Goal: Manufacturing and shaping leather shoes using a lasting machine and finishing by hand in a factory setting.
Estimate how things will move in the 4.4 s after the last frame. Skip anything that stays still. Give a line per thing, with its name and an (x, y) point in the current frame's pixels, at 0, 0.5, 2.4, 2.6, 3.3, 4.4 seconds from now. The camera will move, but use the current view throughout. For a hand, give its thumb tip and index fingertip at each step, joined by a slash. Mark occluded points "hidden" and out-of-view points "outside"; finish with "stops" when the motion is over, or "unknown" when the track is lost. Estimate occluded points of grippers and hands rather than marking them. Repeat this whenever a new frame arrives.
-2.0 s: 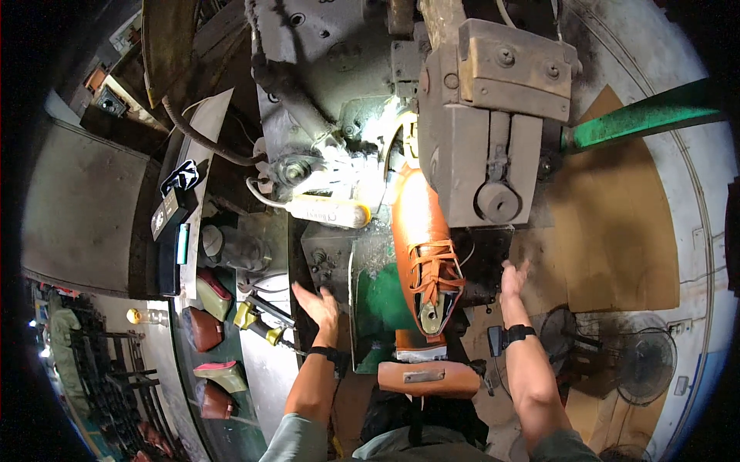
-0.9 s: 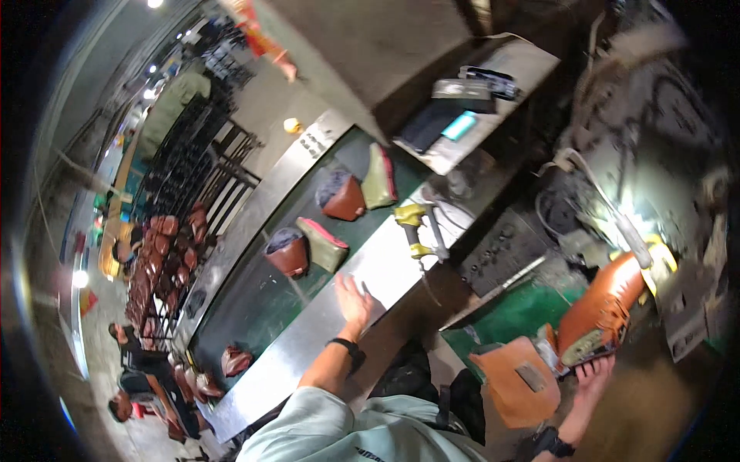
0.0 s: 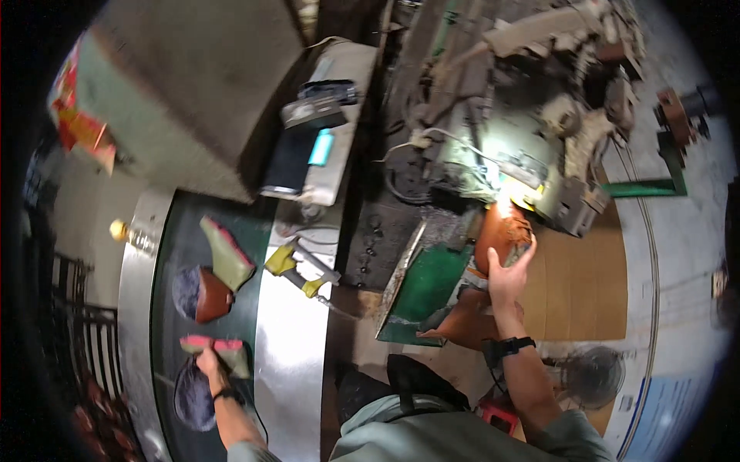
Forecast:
brown leather shoe on last: (503, 237) (528, 236) (231, 444) stops
brown laced leather shoe upper: (197, 395) (288, 364) (318, 338) (397, 340) (463, 321) (479, 227)
green shoe last with pink insole: (220, 352) (310, 326) hidden hidden (462, 367) (495, 266)
left hand: (211, 339)/(212, 347) (304, 354)/(294, 337) (245, 359)/(259, 345) (327, 327)/(341, 322) (415, 334)/(428, 329) (476, 197)/(477, 200)
right hand: (494, 249)/(536, 236) (494, 254)/(535, 239) (393, 313)/(398, 306) (463, 305)/(455, 297) (511, 276)/(500, 284) (508, 219)/(493, 217)

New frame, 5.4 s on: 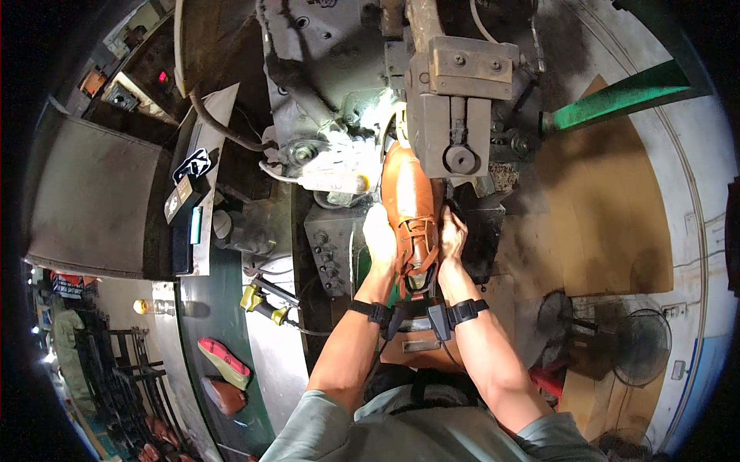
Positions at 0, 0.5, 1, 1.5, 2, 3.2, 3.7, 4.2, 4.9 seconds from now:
brown laced leather shoe upper: (410, 214) (412, 218) (416, 218) (416, 227) (416, 227) (416, 227) (432, 220) (434, 236) (409, 228)
green shoe last with pink insole: (417, 275) (419, 277) (421, 278) (421, 290) (421, 290) (421, 290) hidden hidden hidden
brown laced leather shoe upper: (223, 394) (223, 394) (223, 394) (223, 394) (223, 394) (223, 394) (228, 427) (221, 431) (256, 386)
green shoe last with pink insole: (224, 363) (224, 363) (224, 363) (224, 363) (224, 363) (224, 363) (224, 363) (233, 404) (259, 369)
left hand: (378, 207)/(390, 206) (380, 212)/(388, 215) (381, 220)/(386, 216) (348, 260)/(324, 250) (340, 281)/(335, 285) (310, 341)/(301, 328) (252, 422)/(236, 426) (234, 401)/(235, 404) (273, 373)/(270, 366)
right hand: (444, 207)/(435, 210) (446, 208)/(436, 209) (453, 217)/(446, 212) (486, 235)/(501, 228) (492, 256)/(504, 246) (463, 241)/(466, 224) (412, 254)/(456, 215) (429, 251)/(458, 215) (407, 249)/(450, 222)

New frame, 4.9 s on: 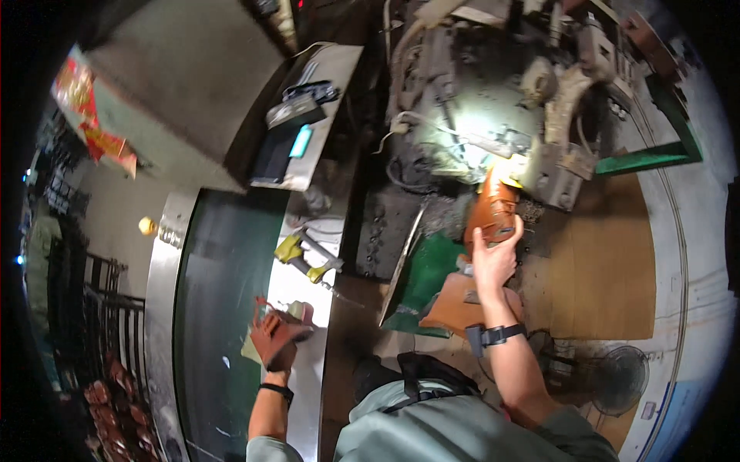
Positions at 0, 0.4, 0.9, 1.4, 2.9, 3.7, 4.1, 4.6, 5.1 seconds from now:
brown laced leather shoe upper: (493, 214) (500, 208) (451, 277) (266, 377) (264, 433) hidden hidden hidden hidden
green shoe last with pink insole: hidden hidden (447, 274) (280, 379) hidden hidden hidden hidden hidden
brown laced leather shoe upper: (277, 335) (290, 305) (284, 301) (284, 301) (469, 313) (500, 243) (501, 207) (511, 203) (480, 210)
green shoe last with pink insole: (297, 314) (296, 326) (294, 340) (294, 340) hidden (483, 299) (498, 247) (511, 240) (476, 260)
left hand: (293, 328)/(292, 320) (302, 334)/(303, 329) (362, 296)/(363, 275) (244, 344)/(252, 337) (398, 313)/(418, 305) (477, 219)/(476, 213) (469, 181)/(474, 183) (488, 178)/(500, 187) (448, 197)/(463, 200)
right hand: (485, 231)/(524, 218) (480, 234)/(520, 217) (475, 297)/(460, 282) (333, 345)/(331, 336) (515, 275)/(503, 272) (521, 201)/(507, 201) (519, 195)/(504, 193) (528, 195)/(509, 192) (493, 211)/(483, 212)

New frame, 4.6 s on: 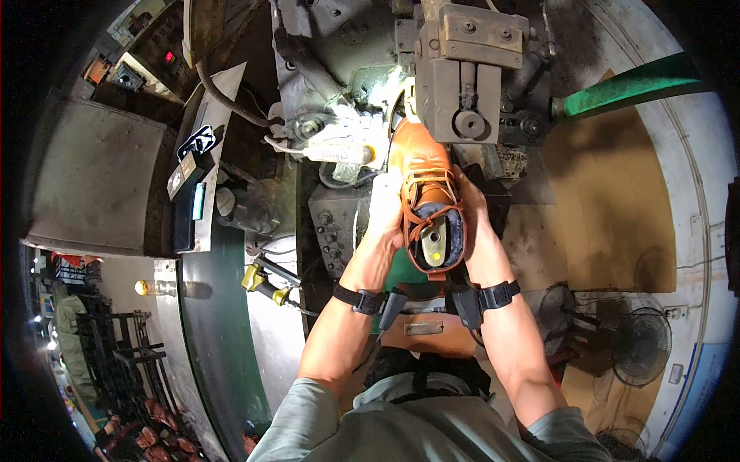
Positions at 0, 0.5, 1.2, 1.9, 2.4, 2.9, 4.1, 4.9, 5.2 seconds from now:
brown laced leather shoe upper: (425, 194) (413, 198) (423, 199) (422, 201) (429, 208) (429, 208) (426, 196) (421, 210) (421, 210)
green shoe last with pink insole: (435, 243) (421, 258) (431, 264) (429, 260) (435, 274) (435, 274) (432, 266) stops
left hand: (399, 165)/(423, 168) (376, 191)/(398, 188) (389, 195)/(398, 198) (392, 192)/(404, 192) (337, 230)/(318, 217) (341, 236)/(321, 231) (404, 202)/(413, 203) (342, 236)/(317, 220) (350, 269)/(333, 253)
right hand: (461, 169)/(440, 169) (439, 189)/(431, 191) (450, 193)/(440, 194) (450, 187)/(434, 190) (498, 222)/(515, 222) (493, 231)/(503, 221) (457, 198)/(439, 198) (489, 235)/(500, 238) (506, 238)/(515, 233)

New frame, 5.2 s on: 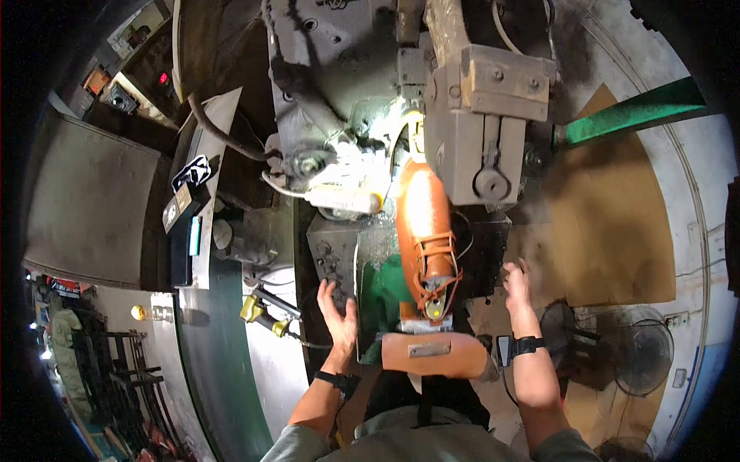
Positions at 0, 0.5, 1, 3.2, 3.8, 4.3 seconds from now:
brown laced leather shoe upper: (425, 237) (425, 237) (431, 241) (303, 444) (248, 456) outside
green shoe last with pink insole: (435, 306) (435, 306) hidden outside outside outside
left hand: (351, 300)/(334, 284) (399, 344)/(390, 325) (419, 331)/(405, 302) outside outside outside
right hand: (507, 264)/(516, 257) (487, 269)/(486, 252) (415, 282)/(466, 250) (326, 458)/(310, 438) outside/(256, 460) outside

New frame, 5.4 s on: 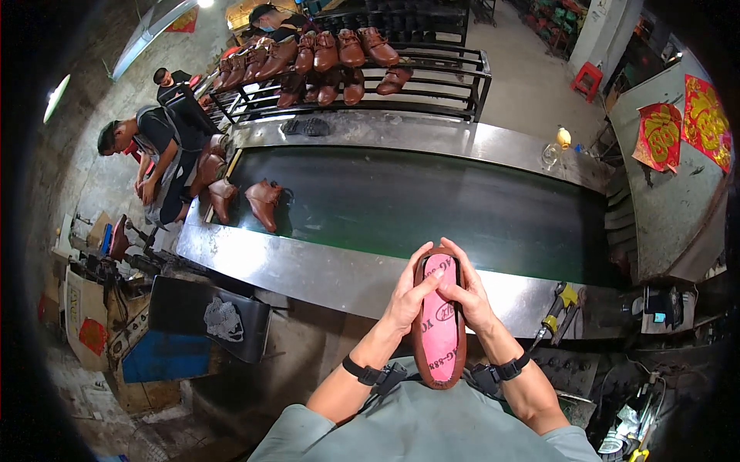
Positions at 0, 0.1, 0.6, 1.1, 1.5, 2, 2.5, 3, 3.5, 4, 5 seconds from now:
brown laced leather shoe upper: (439, 318) (437, 319) (432, 321) (431, 325) (427, 324) (439, 325) (432, 330) (450, 323) (444, 327) (444, 324) (412, 267)
green shoe last with pink insole: (439, 321) (436, 324) (431, 328) (431, 329) (428, 327) (440, 328) (434, 332) (448, 325) (443, 330) (438, 328) (415, 265)
left hand: (440, 273)/(434, 247) (437, 271)/(434, 249) (433, 269)/(433, 250) (429, 262)/(425, 258) (430, 274)/(427, 255) (432, 275)/(426, 256) (432, 275)/(426, 261) (433, 309)/(435, 302) (414, 267)/(435, 270) (424, 266)/(441, 289) (398, 274)/(397, 261)
right hand: (443, 287)/(445, 243) (438, 287)/(440, 247) (432, 283)/(435, 247) (439, 263)/(435, 254) (440, 298)/(439, 268) (462, 266)/(435, 275) (450, 298)/(435, 295) (448, 288)/(455, 265) (447, 296)/(452, 265) (445, 286)/(465, 262) (434, 245)/(426, 244)

